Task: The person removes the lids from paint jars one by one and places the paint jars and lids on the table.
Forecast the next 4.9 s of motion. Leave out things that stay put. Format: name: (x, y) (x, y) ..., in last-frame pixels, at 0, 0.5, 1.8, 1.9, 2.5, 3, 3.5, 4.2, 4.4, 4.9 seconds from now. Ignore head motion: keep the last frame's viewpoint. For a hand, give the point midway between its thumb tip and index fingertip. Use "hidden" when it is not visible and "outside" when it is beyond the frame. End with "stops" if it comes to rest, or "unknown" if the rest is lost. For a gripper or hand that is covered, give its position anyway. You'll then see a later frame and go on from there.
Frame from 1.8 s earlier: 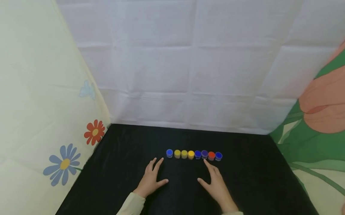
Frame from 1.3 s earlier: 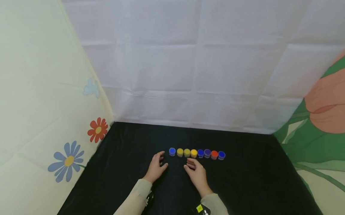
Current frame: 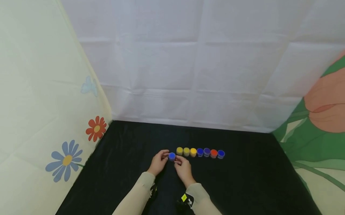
blue paint jar: (172, 158) (176, 166) (178, 169) stops
blue paint jar lid: (172, 156) (176, 164) (178, 167) stops
left hand: (176, 155) (180, 165) (183, 165) stops
right hand: (182, 160) (185, 167) (185, 170) stops

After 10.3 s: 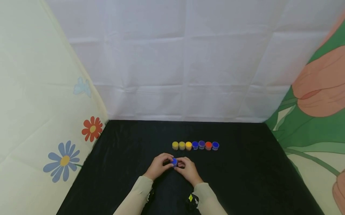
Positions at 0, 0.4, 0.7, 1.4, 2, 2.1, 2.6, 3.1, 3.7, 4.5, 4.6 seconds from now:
blue paint jar: (175, 164) (175, 164) (175, 164) (174, 163) (173, 164) (173, 163) (169, 154) (167, 151) stops
blue paint jar lid: (175, 161) (175, 161) (175, 161) (167, 160) (162, 160) (161, 160) (162, 162) (162, 164) (162, 166) stops
left hand: (181, 164) (181, 165) (181, 164) (176, 159) (171, 160) (170, 160) (170, 162) (170, 163) (169, 167) stops
right hand: (182, 165) (182, 165) (182, 165) (182, 165) (180, 165) (179, 164) (176, 155) (173, 151) stops

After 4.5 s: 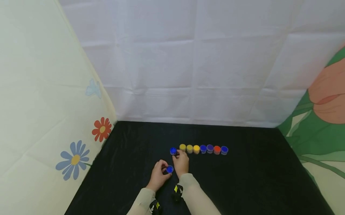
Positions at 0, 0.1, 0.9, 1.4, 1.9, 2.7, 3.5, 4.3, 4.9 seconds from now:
mustard yellow paint jar: (183, 148) (183, 148) (183, 148) (183, 148) (183, 148) (182, 150) (183, 154) (186, 162) (184, 166)
mustard yellow paint jar lid: (183, 146) (183, 146) (183, 146) (183, 146) (183, 146) (182, 148) (183, 152) (186, 160) (184, 164)
left hand: (176, 171) (177, 171) (178, 170) (181, 154) (185, 147) (187, 148) (188, 153) (191, 162) (191, 166)
right hand: (181, 154) (181, 154) (188, 157) (190, 155) (190, 155) (191, 154) (192, 156) (195, 164) (193, 168)

